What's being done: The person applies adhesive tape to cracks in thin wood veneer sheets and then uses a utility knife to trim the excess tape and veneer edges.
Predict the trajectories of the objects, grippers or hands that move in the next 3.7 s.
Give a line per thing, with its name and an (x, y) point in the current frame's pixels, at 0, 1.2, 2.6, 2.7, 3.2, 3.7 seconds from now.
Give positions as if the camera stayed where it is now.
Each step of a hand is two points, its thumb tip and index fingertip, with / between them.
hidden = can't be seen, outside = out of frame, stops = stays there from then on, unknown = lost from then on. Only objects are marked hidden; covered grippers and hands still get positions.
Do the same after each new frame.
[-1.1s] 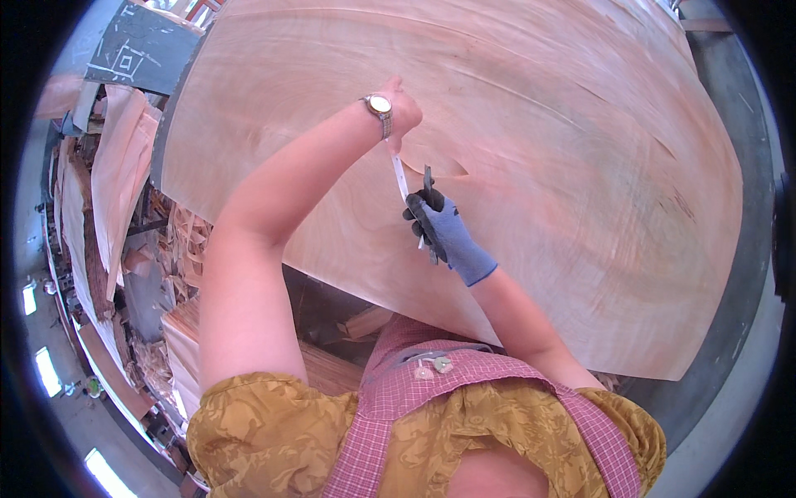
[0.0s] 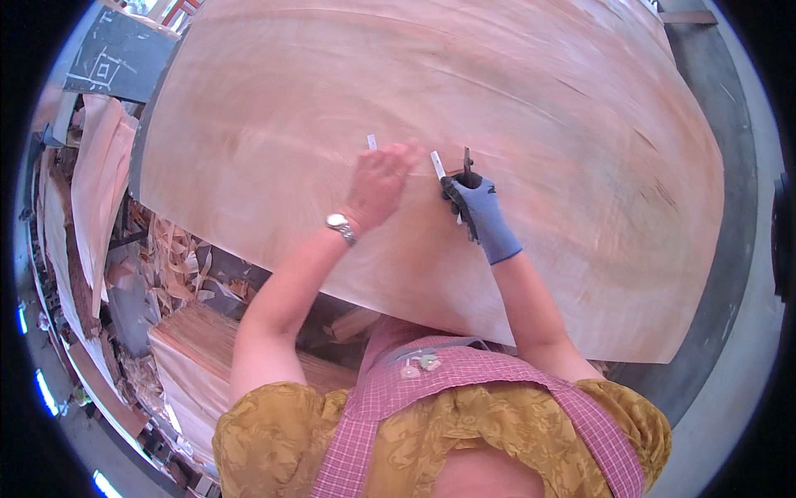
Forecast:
utility knife: (468, 169) (514, 198) (621, 109) (627, 113) (645, 201) (636, 298)
white tape strip: (438, 164) (470, 196) hidden hidden (601, 119) (601, 119)
short white tape piece: hidden (423, 162) (409, 169) stops
left hand: (407, 180)/(416, 151) (429, 179)/(438, 144) (572, 102)/(576, 85) (571, 113)/(578, 94) (550, 107)/(550, 78) (355, 161)/(321, 146)
right hand: (448, 179)/(449, 186) (495, 210)/(487, 209) (612, 112)/(613, 110) (619, 112)/(620, 113) (645, 208)/(648, 205) (634, 297)/(641, 298)

